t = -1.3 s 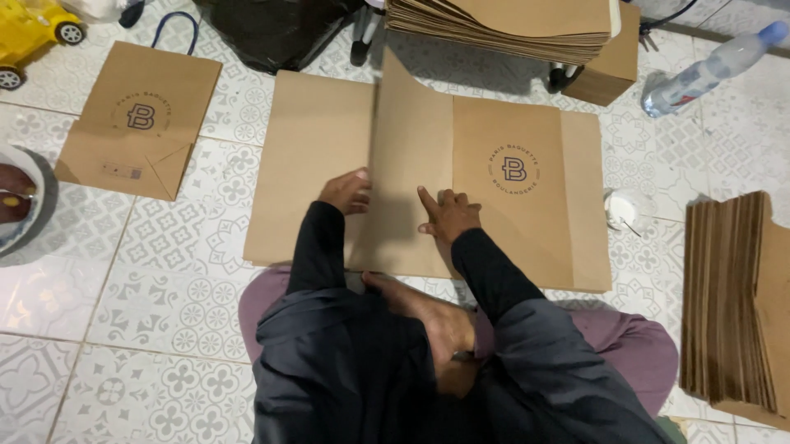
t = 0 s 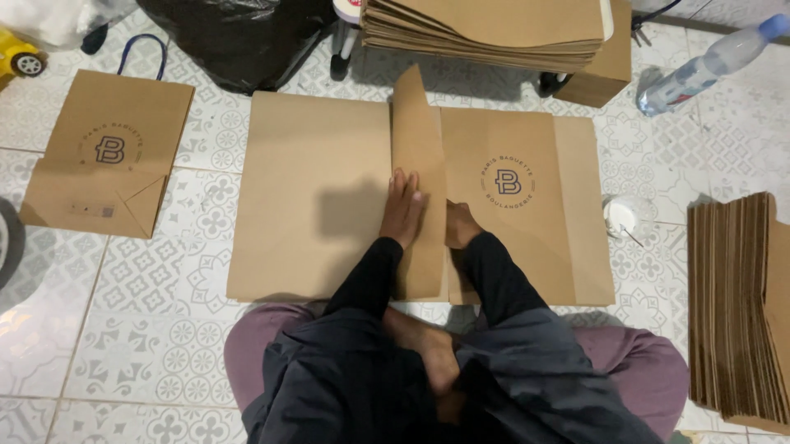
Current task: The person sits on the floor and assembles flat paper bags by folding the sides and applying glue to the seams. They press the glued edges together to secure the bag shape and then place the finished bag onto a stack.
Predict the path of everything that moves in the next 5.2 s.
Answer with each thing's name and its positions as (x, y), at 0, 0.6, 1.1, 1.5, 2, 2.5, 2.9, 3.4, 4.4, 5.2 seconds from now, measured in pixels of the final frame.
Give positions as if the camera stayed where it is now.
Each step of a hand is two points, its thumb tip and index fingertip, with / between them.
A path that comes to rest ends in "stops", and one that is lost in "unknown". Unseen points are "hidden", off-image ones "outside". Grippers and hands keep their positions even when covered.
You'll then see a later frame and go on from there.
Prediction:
flat brown paper bag with logo, no handles: (479, 203) (489, 206) (488, 196) (488, 194) (488, 195) (484, 192) (484, 192) (483, 187) (482, 174) (481, 168)
left hand: (418, 191)/(413, 172) (435, 206)/(420, 179) (433, 141)/(419, 112) (432, 134)/(414, 107) (436, 134)/(418, 103) (436, 134)/(417, 103) (434, 137)/(415, 109) (426, 169)/(413, 143) (439, 180)/(417, 150) (447, 209)/(423, 175)
right hand: (425, 232)/(424, 205) (443, 216)/(443, 192) (440, 207)/(443, 184) (440, 207)/(441, 184) (440, 207)/(442, 185) (439, 205)/(441, 183) (434, 208)/(438, 183) (442, 200)/(441, 177) (454, 189)/(444, 166) (463, 200)/(457, 182)

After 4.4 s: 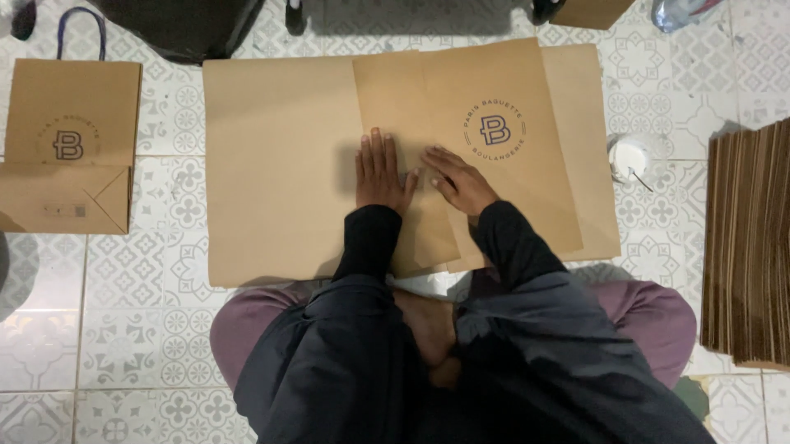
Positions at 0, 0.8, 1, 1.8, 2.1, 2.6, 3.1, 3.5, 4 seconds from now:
flat brown paper bag with logo, no handles: (465, 157) (464, 150) (464, 152) (465, 144) (463, 140) (461, 134) (458, 133) (457, 139) (458, 140)
left hand: (417, 169)/(388, 135) (428, 202)/(399, 164) (428, 202)/(401, 165) (425, 195)/(401, 160) (385, 190)/(369, 163) (405, 218)/(371, 185) (414, 266)/(379, 241) (406, 270)/(379, 252) (372, 256)/(366, 258)
right hand: (434, 178)/(420, 153) (446, 189)/(438, 168) (447, 187)/(438, 167) (437, 200)/(436, 167) (436, 198)/(436, 162) (433, 194)/(431, 157) stops

